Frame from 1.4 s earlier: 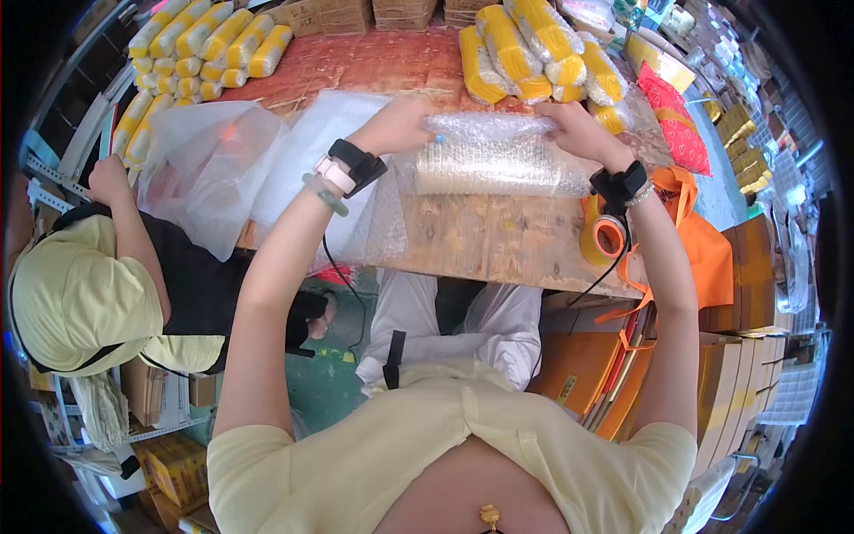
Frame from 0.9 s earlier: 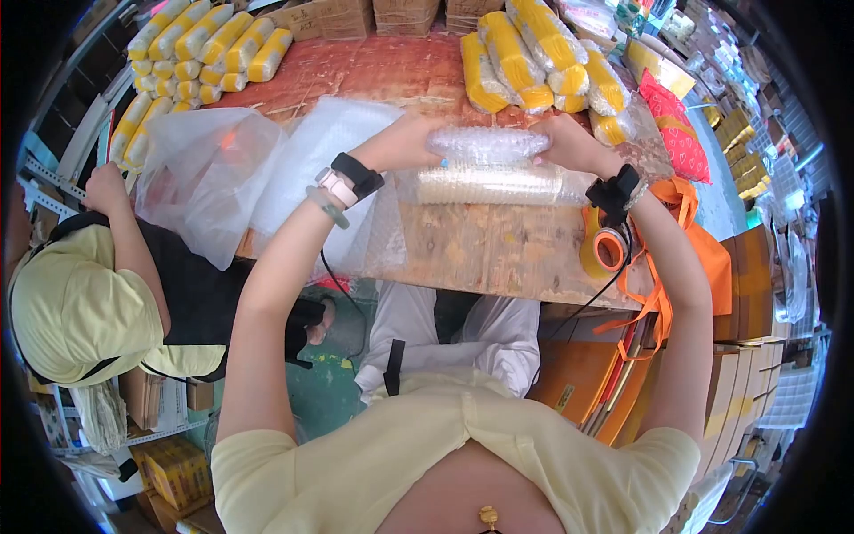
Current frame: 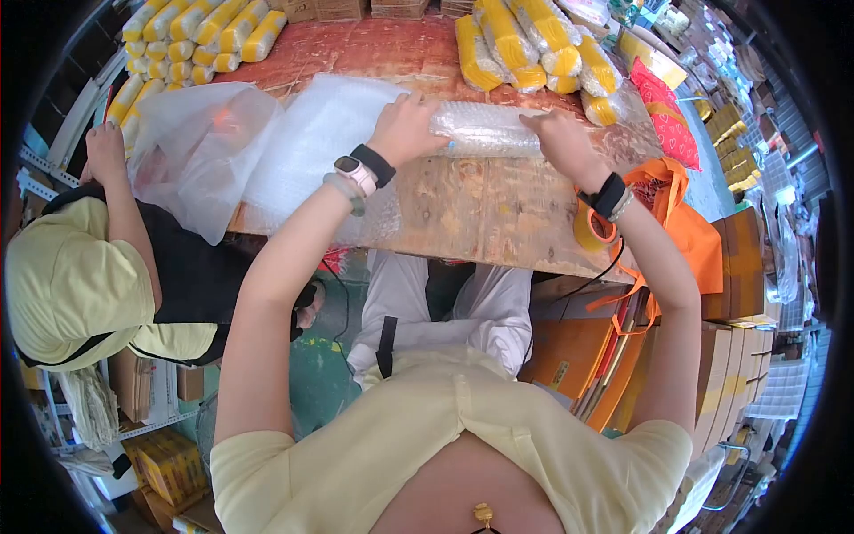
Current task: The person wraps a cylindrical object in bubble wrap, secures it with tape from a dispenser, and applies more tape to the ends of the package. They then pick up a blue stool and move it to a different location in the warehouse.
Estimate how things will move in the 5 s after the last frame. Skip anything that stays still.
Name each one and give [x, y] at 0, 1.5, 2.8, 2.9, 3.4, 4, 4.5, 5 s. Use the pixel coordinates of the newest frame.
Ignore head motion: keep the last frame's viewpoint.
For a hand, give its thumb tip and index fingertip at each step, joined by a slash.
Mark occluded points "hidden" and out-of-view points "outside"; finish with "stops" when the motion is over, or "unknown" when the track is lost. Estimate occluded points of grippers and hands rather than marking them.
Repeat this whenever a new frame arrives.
bubble-wrapped cylinder: [486, 131] [493, 124] [473, 120] [469, 121] [473, 115] [487, 114] stops
blue and orange tape dispenser with yellow tape: [595, 223] [600, 205] [508, 120] [500, 120] [484, 118] [488, 124] [521, 168] [538, 195]
left hand: [444, 139]/[436, 107] [440, 147]/[459, 110] [449, 149]/[455, 104] [450, 149]/[455, 104] [454, 142]/[456, 88] [452, 137]/[477, 92] [462, 127]/[467, 93] [466, 140]/[472, 90]
right hand: [545, 133]/[530, 122] [588, 207]/[636, 215] [511, 127]/[520, 99] [498, 132]/[505, 105] [474, 133]/[492, 110] [475, 146]/[494, 110] [513, 196]/[524, 150] [543, 213]/[546, 175]

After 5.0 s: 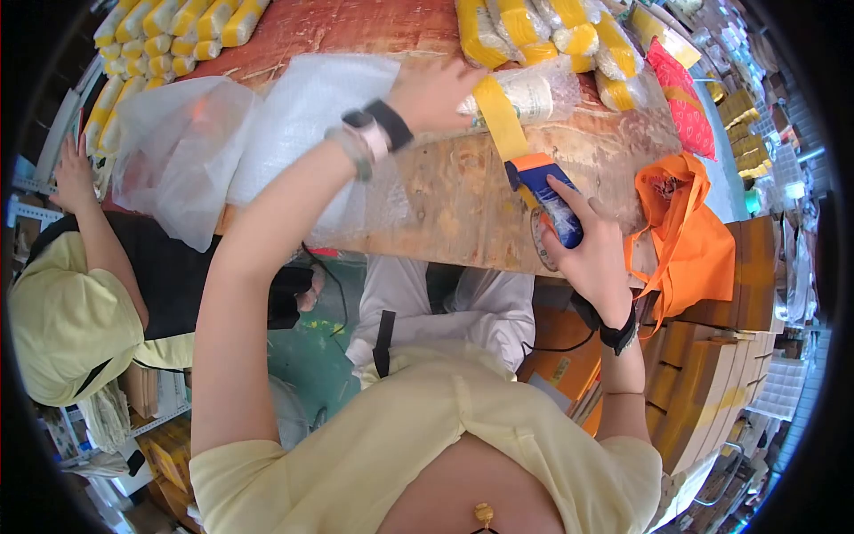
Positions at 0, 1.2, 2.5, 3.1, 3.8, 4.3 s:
bubble-wrapped cylinder: [491, 101] [499, 141] [474, 128] [487, 132] [458, 103] [457, 105]
blue and orange tape dispenser with yellow tape: [547, 200] [601, 264] [558, 183] [561, 198] [518, 164] [534, 143]
left hand: [466, 130]/[473, 72] [475, 177]/[474, 115] [462, 148]/[443, 131] [470, 184]/[464, 111] [427, 119]/[435, 78] [436, 120]/[437, 79]
right hand: [552, 227]/[557, 182] [574, 247]/[578, 200] [551, 208]/[545, 168] [559, 209]/[548, 168] [504, 168]/[507, 134] [550, 118]/[543, 128]

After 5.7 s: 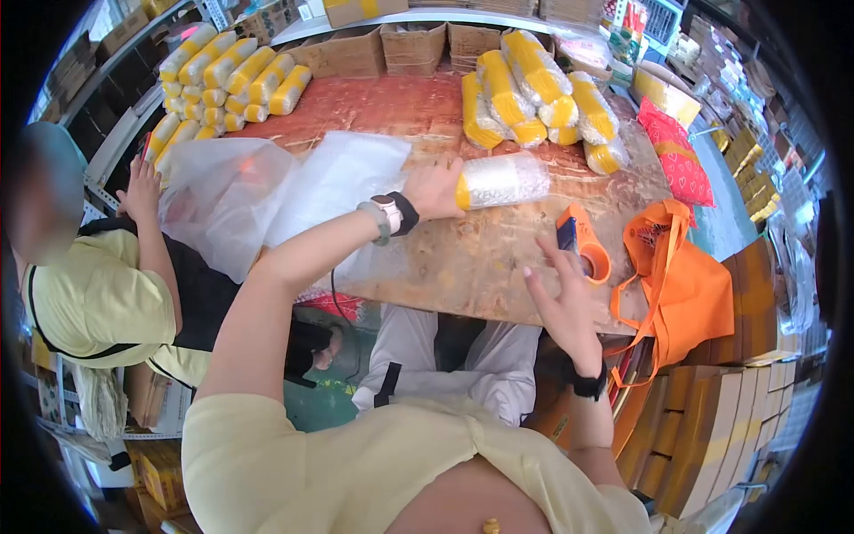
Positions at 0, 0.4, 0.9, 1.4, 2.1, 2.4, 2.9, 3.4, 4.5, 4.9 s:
bubble-wrapped cylinder: [475, 184] [506, 208] [489, 231] [490, 248] [507, 242] [511, 242] [506, 250] [506, 253] [522, 228] [509, 224]
blue and orange tape dispenser with yellow tape: [583, 243] [583, 243] [583, 243] [583, 243] [585, 259] [666, 180] [585, 154] [579, 167] [585, 166] [589, 159]
left hand: [460, 212]/[454, 168] [501, 279]/[463, 199] [486, 261]/[475, 191] [496, 215]/[496, 206] [510, 209]/[530, 198] [520, 205]/[540, 198] [519, 190]/[540, 177] [502, 184]/[524, 168] [559, 246]/[503, 172] [520, 256]/[500, 173]
right hand: [526, 276]/[546, 241] [493, 257]/[532, 183] [500, 251]/[512, 212] [517, 224]/[526, 207] [568, 268]/[599, 242] [709, 199]/[716, 171] [619, 78]/[602, 83] [604, 99]/[588, 112] [632, 186]/[609, 146] [653, 188]/[620, 134]

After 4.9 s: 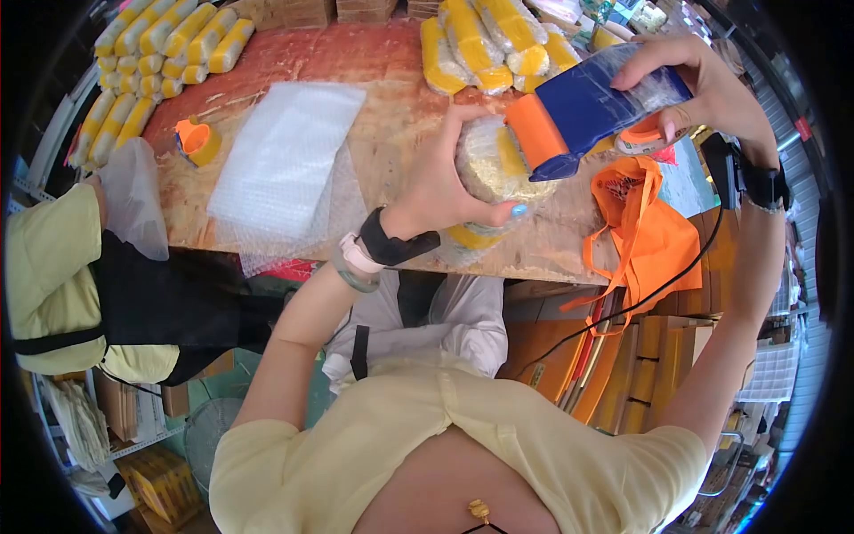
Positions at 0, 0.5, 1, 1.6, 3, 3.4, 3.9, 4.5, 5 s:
bubble-wrapped cylinder: [499, 174] [471, 165] [543, 200] [518, 189] [536, 183] [516, 183] [489, 189] [407, 213] [389, 224]
blue and orange tape dispenser with yellow tape: [594, 109] [670, 151] [661, 63] [619, 136] [659, 105] [614, 180] [560, 181] [488, 181] [535, 173]
left hand: [513, 209]/[488, 117] [474, 185]/[453, 107] [535, 233]/[561, 157] [527, 226]/[526, 123] [528, 223]/[514, 176] [515, 225]/[490, 175] [493, 202]/[504, 116] [376, 220]/[374, 146] [329, 227]/[312, 185]
right hand: [668, 150]/[629, 90] [701, 180]/[688, 127] [762, 104]/[717, 37] [676, 150]/[654, 104] [716, 133]/[693, 79] [643, 199]/[642, 167] [581, 205]/[588, 175] [523, 216]/[521, 173] [570, 197]/[561, 162]

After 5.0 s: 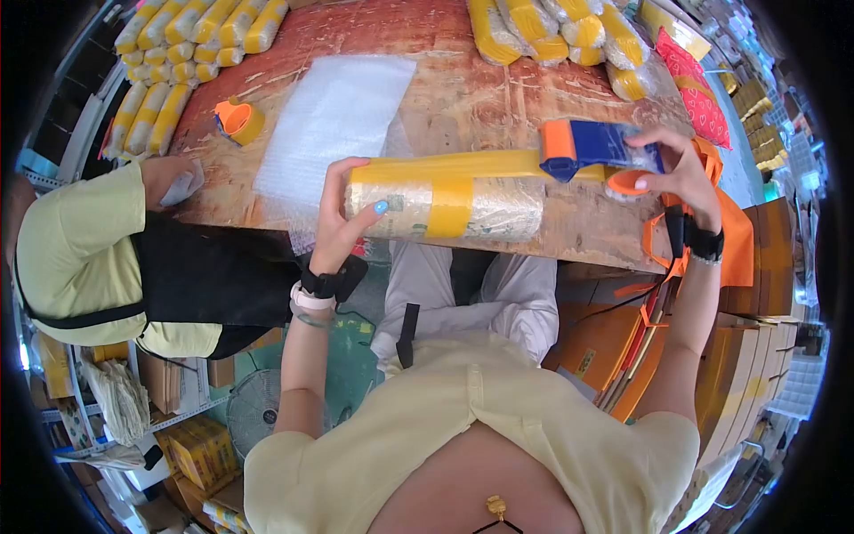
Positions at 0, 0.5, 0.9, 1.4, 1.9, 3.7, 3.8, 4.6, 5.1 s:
bubble-wrapped cylinder: [448, 203] [462, 200] [462, 200] [464, 189] [570, 155] hidden hidden hidden [494, 141]
blue and orange tape dispenser with yellow tape: [600, 152] [587, 174] [587, 176] [592, 164] [662, 99] hidden hidden hidden [504, 8]
left hand: [383, 206]/[364, 162] [422, 218]/[410, 153] [451, 231]/[433, 157] [487, 217]/[502, 159] [554, 198]/[528, 113] unknown
right hand: [636, 181]/[628, 143] [617, 201]/[606, 164] [617, 198]/[607, 165] [617, 187]/[610, 152] [677, 91]/[660, 54] unknown

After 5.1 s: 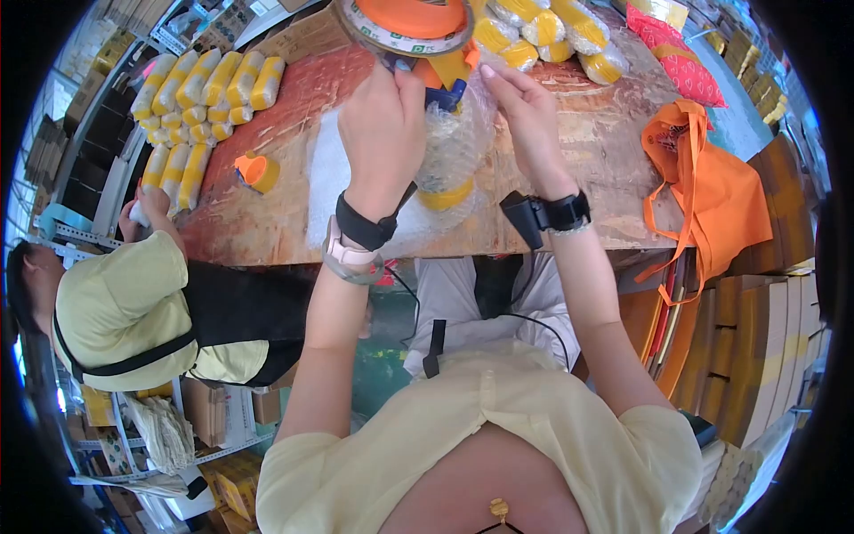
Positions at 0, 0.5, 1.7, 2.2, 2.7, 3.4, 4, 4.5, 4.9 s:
bubble-wrapped cylinder: [451, 150] [440, 152] [431, 142] [427, 130] [423, 119] [408, 124] [405, 126] [399, 123] [378, 147]
blue and orange tape dispenser with yellow tape: [419, 37] [391, 32] [423, 38] [410, 35] [396, 32] [538, 91] [520, 148] [504, 152] [515, 206]
left hand: [403, 70]/[401, 77] [377, 69]/[380, 74] [376, 50]/[371, 51] unknown
right hand: [486, 76]/[476, 71] [457, 127]/[455, 95] [394, 32]/outside unknown

